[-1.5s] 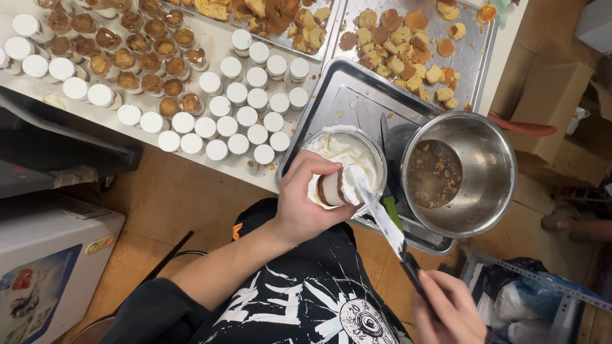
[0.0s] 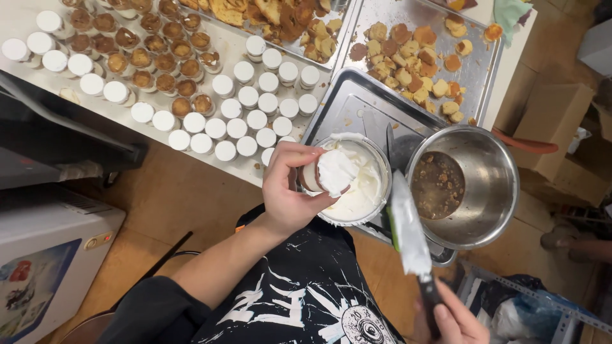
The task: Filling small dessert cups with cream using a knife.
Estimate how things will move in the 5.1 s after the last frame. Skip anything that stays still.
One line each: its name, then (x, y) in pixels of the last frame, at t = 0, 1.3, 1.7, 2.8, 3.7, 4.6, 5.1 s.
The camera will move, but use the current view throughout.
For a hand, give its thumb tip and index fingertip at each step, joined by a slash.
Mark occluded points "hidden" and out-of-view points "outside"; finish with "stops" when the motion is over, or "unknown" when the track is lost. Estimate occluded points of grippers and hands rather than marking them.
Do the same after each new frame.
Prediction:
black-handled knife: (414, 244) (381, 223) (407, 235) (372, 248) (388, 230) (367, 235) (363, 262)
small dessert cup: (328, 173) (352, 197) (347, 188) (324, 183) (332, 204) (322, 210) (323, 209)
left hand: (342, 190)/(315, 157) (355, 222)/(355, 180) (331, 186)/(350, 174) (314, 196)/(326, 167) (315, 207)/(336, 185) (320, 180)/(325, 210) (317, 181)/(327, 207)
right hand: (437, 307)/(433, 284) (401, 280)/(410, 260) (425, 289)/(434, 267) (380, 287)/(382, 272) (403, 281)/(399, 251) (392, 277)/(390, 251) (389, 296)/(385, 268)

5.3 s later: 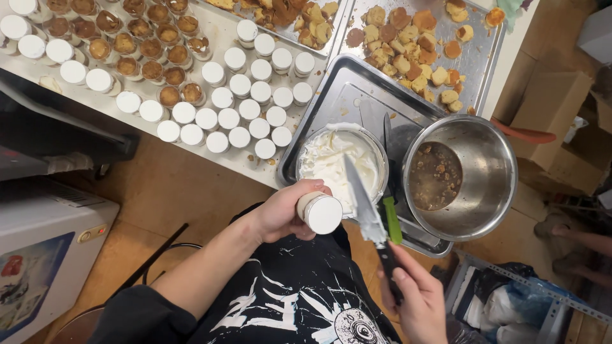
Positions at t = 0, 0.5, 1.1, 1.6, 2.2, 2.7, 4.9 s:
black-handled knife: (372, 225) (372, 233) (370, 252) (389, 225) (368, 222) (421, 243) hidden
small dessert cup: (320, 212) (318, 223) (315, 242) (331, 204) (281, 177) (259, 178) (262, 175)
left hand: (318, 182)/(326, 203) (322, 191)/(319, 218) (330, 221)/(308, 234) (318, 222)/(334, 192) (288, 194)/(278, 168) (272, 185)/(258, 168) (199, 127)/(188, 114)
right hand: (397, 272)/(391, 244) (406, 280)/(394, 251) (414, 286)/(398, 263) (406, 266)/(400, 242) (373, 257)/(375, 242) (410, 283)/(419, 272) unknown

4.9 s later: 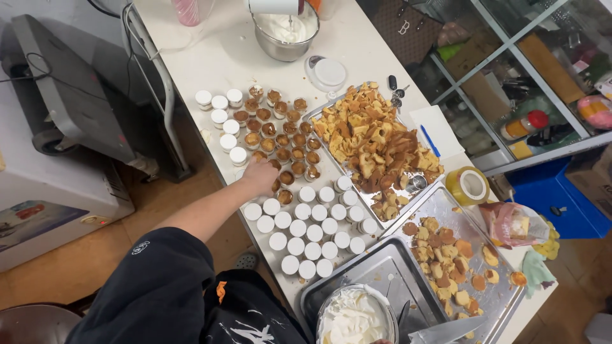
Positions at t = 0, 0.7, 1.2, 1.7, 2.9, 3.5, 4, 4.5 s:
black-handled knife: hidden hidden (431, 321) outside outside outside outside outside
small dessert cup: (273, 185) (229, 236) (232, 229) (240, 212) (289, 291) (330, 342) outside outside
left hand: (266, 196)/(267, 183) (231, 244)/(231, 223) (235, 237)/(244, 209) (235, 209)/(238, 195) (284, 301)/(288, 282) outside/(326, 324) outside outside

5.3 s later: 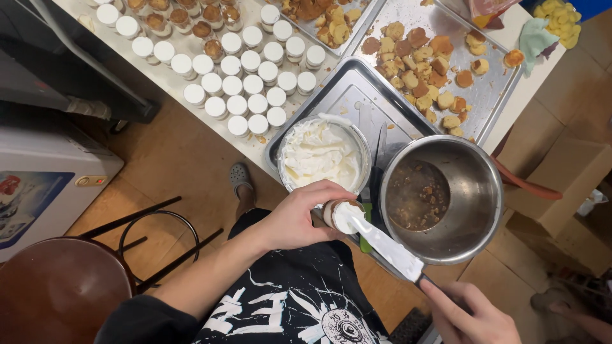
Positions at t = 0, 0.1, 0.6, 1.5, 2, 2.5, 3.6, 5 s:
black-handled knife: (397, 256) (401, 261) (398, 257) (398, 261) (396, 253) (392, 249) (337, 205) (391, 246)
small dessert cup: (341, 216) (342, 215) (341, 217) (336, 212) (336, 213) (334, 213) (264, 185) (318, 207)
left hand: (344, 240)/(356, 200) (343, 240)/(355, 200) (343, 239)/(351, 200) (344, 227)/(334, 195) (343, 224)/(332, 194) (341, 226)/(329, 194) (281, 192)/(257, 172) (320, 228)/(329, 188)
right hand: (434, 301)/(425, 284) (439, 299)/(429, 283) (435, 299)/(423, 282) (437, 303)/(426, 284) (432, 300)/(425, 280) (423, 302)/(420, 277) (348, 227)/(346, 205) (426, 286)/(418, 272)

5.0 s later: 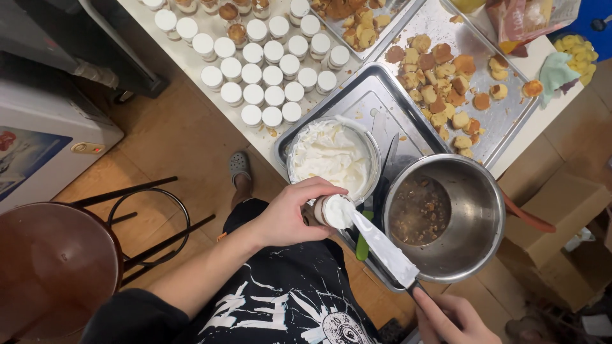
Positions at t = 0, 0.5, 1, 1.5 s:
black-handled knife: (394, 260) (393, 255) (399, 263) (405, 247)
right hand: (423, 304)/(418, 290) (423, 303)/(416, 284) (432, 313)/(426, 292) (424, 306)/(431, 278)

